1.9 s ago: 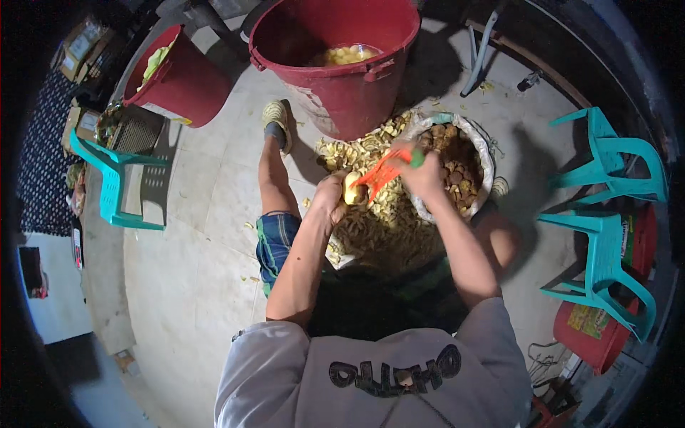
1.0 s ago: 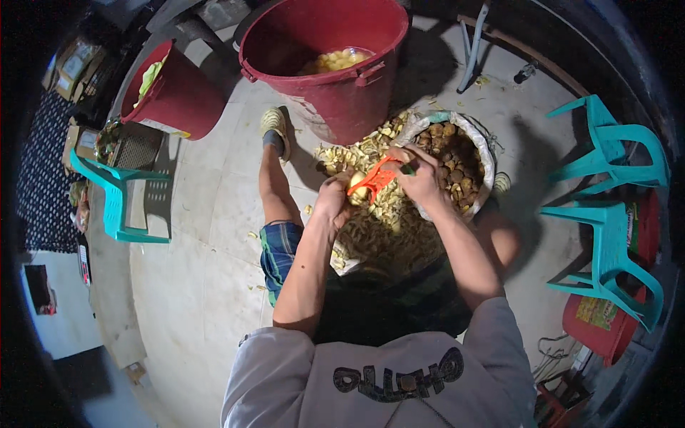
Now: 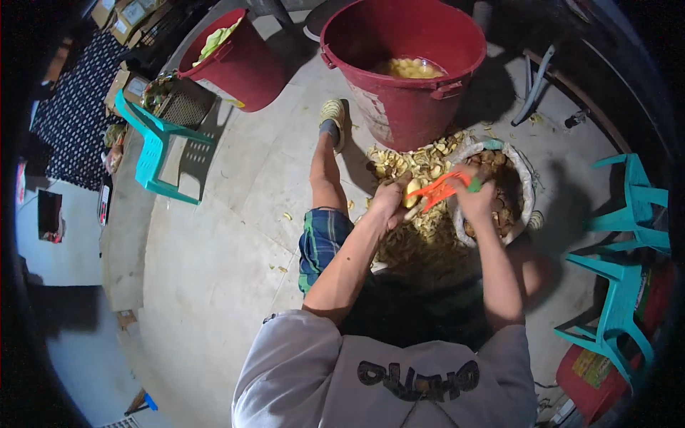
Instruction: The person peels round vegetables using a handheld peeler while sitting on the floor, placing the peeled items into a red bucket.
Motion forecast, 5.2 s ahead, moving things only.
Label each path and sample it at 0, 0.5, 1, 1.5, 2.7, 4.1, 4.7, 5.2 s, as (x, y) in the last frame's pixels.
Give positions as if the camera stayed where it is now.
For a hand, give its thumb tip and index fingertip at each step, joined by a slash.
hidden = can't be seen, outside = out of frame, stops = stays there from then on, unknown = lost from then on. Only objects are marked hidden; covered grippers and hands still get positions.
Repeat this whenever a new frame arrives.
orange peeler: (440, 189) (444, 186) (443, 181) (442, 181) (470, 163) (478, 174) (472, 193) (460, 189)
green-handled knife: (474, 183) (483, 179) (470, 174) (468, 172) (499, 163) (504, 169) (486, 187) (473, 178)
potato: (412, 193) (410, 187) (405, 184) (415, 193) (413, 187) (382, 169) (400, 170) (413, 171)
left hand: (409, 180)/(416, 186) (404, 169)/(414, 176) (398, 167)/(408, 169) (407, 179)/(414, 179) (406, 175)/(416, 174) (378, 192)/(383, 194) (396, 183)/(389, 175) (413, 179)/(411, 166)
right hand: (454, 174)/(458, 167) (456, 177)/(460, 169) (440, 183)/(454, 166) (437, 185)/(454, 164) (466, 167)/(480, 155) (476, 180)/(487, 165) (474, 193)/(482, 177) (460, 187)/(469, 171)

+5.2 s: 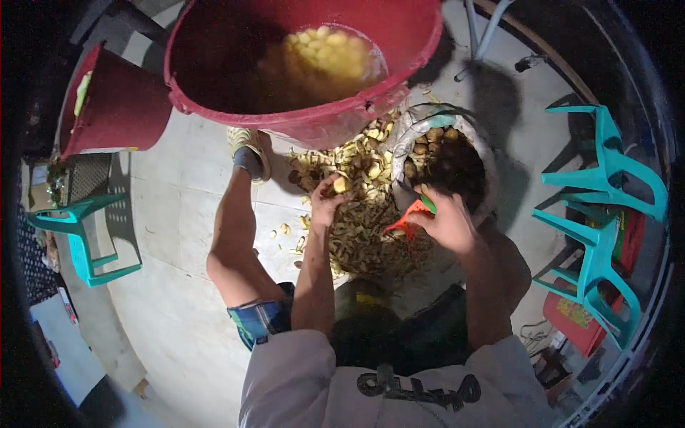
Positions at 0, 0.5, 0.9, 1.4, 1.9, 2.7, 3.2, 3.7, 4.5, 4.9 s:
orange peeler: (410, 219) (401, 228) (424, 227) (423, 240) (406, 247) (380, 251) (402, 236) (404, 254) (358, 280) (368, 257)
green-handled knife: (424, 200) (429, 209) (452, 211) (454, 224) (448, 228) (376, 228) (433, 218) (447, 232) (365, 263) (374, 234)
potato: (341, 185) (373, 268) (375, 297) (374, 292) (358, 280) (335, 271) (359, 294) (355, 296) (318, 276) (328, 287)
left hand: (344, 195)/(336, 177) (377, 289)/(360, 227) (375, 324)/(364, 257) (371, 317)/(360, 266) (350, 310)/(353, 256) (341, 282)/(326, 262) (371, 308)/(358, 283) (349, 313)/(350, 280) (321, 297)/(306, 263) (319, 312)/(321, 272)
right hand: (409, 218)/(417, 189) (400, 236)/(413, 203) (412, 247)/(426, 214) (407, 258)/(421, 225) (402, 250)/(421, 216) (381, 253)/(383, 220) (392, 252)/(400, 222) (399, 262)/(415, 222) (355, 281)/(354, 250) (376, 263)/(382, 233)

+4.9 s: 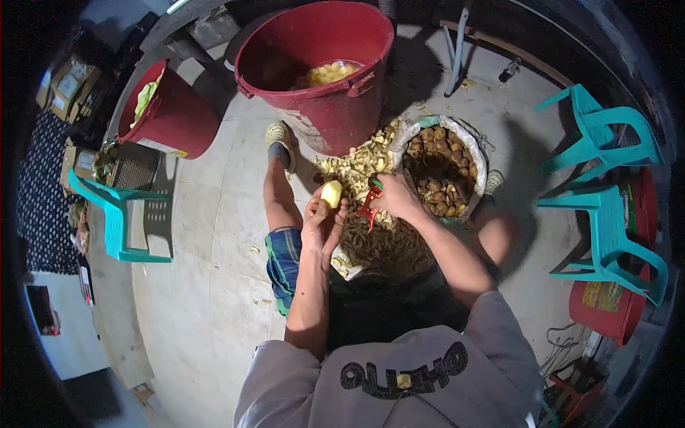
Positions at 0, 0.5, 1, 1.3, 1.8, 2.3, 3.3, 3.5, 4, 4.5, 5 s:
orange peeler: (370, 203) (395, 158) (433, 144) (458, 143) (481, 144) (503, 146) (522, 174) (512, 170) (457, 155) (378, 177) (389, 169)
green-handled knife: (374, 183) (422, 146) (466, 136) (489, 139) (510, 147) (528, 156) (555, 173) (547, 170) (482, 146) (397, 160) (413, 154)
potato: (332, 195) (351, 205) (352, 195) (312, 52) hidden hidden hidden hidden hidden hidden hidden
potato: hidden hidden hidden hidden hidden hidden hidden hidden (397, 179) (355, 199) (346, 206)
left hand: (322, 205)/(328, 185) (351, 212)/(352, 193) (334, 191)/(357, 187) (314, 112)/(343, 105) (360, 180)/(364, 180) (366, 232)/(367, 231) (441, 150)/(444, 136) (443, 163)/(444, 151) (400, 180)/(398, 171) (360, 209)/(353, 188) (348, 222)/(349, 195)
right hand: (376, 207)/(381, 184) (388, 165)/(395, 148) (431, 144)/(442, 130) (458, 139)/(469, 132) unknown

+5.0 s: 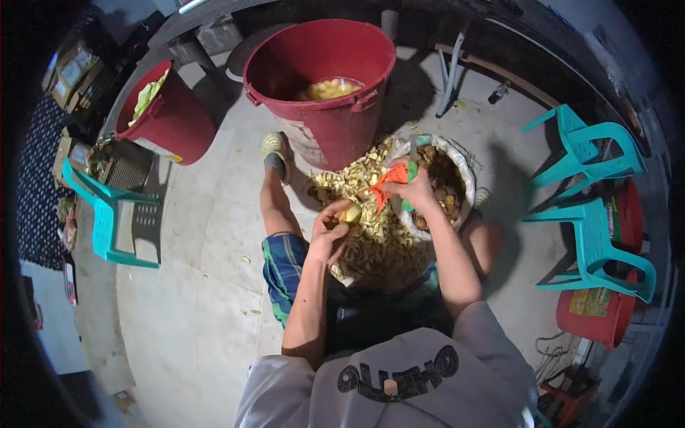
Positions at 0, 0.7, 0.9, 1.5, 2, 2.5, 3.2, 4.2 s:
orange peeler: (389, 181) (389, 183) (380, 194) (384, 191) (378, 196) (415, 167) (427, 172) (393, 180)
green-handled knife: (412, 167) (409, 169) (405, 175) (408, 173) (405, 175) (442, 158) (449, 163) (415, 171)
potato: (350, 213) (362, 212) (357, 213) (359, 214) (356, 218) hidden hidden (357, 191)
left hand: (352, 227)/(352, 203) (359, 226)/(355, 202) (354, 226)/(354, 202) (353, 223)/(354, 201) (352, 222)/(353, 206) (332, 205)/(340, 205) (360, 196)/(361, 188) (362, 204)/(358, 179)
right hand: (386, 187)/(393, 168) (381, 191)/(388, 171) (379, 193)/(387, 171) (379, 193)/(386, 169) (378, 190)/(384, 168) (409, 168)/(416, 155) (426, 171)/(435, 157) (387, 182)/(394, 166)

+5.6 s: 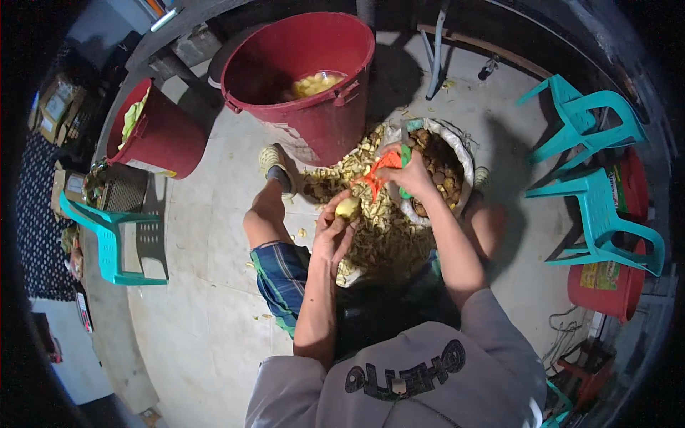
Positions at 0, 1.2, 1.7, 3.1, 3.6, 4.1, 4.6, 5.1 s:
orange peeler: (380, 170) (381, 169) (382, 171) (380, 168) (378, 177) (376, 172) (445, 141) (495, 140)
green-handled knife: (406, 152) (407, 151) (404, 154) (402, 152) (403, 155) (402, 157) (478, 138) (523, 148)
potato: (347, 208) (341, 200) (349, 215) (345, 211) (342, 210) (346, 208) (312, 126) hidden
left hand: (341, 218)/(349, 194) (328, 207)/(342, 190) (358, 224)/(349, 206) (343, 219)/(336, 204) (345, 219)/(337, 202) (334, 213)/(340, 201) (296, 146)/(320, 139) (381, 197)/(384, 198)
right hand: (374, 176)/(383, 159) (378, 170)/(385, 154) (374, 178)/(382, 161) (375, 170)/(386, 156) (371, 176)/(379, 159) (375, 172)/(384, 155) (444, 140)/(453, 134) (503, 135)/(510, 137)

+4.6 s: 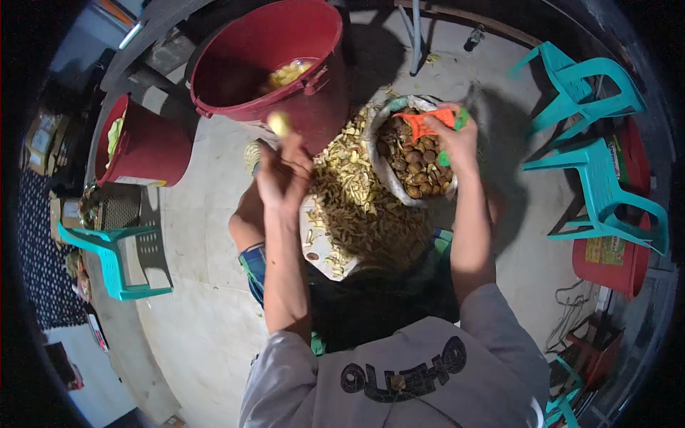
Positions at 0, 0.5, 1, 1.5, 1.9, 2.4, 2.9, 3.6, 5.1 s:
orange peeler: (425, 122) (482, 116) (478, 123) (462, 124) (376, 149) (318, 190) (328, 201) (328, 197) (348, 177)
green-handled knife: (461, 116) (513, 122) (517, 122) (494, 114) (394, 136) (324, 174) (336, 169) (335, 179) (360, 156)
potato: hidden hidden hidden (393, 172) (330, 137) (289, 170) (290, 168) (301, 173) (296, 171)
left hand: (266, 148)/(290, 137) (368, 184)/(372, 184) (412, 168)/(413, 159) (394, 171)/(395, 163) (339, 149)/(331, 125) (306, 185)/(283, 157) (291, 185)/(285, 155) (315, 185)/(294, 160) (288, 175)/(293, 161)
right hand: (424, 121)/(434, 113) (490, 110)/(498, 111) (491, 116)/(502, 110) (467, 116)/(477, 112) (377, 147)/(383, 126) (332, 182)/(325, 154) (327, 190)/(334, 165) (331, 189)/(331, 166) (345, 178)/(354, 154)

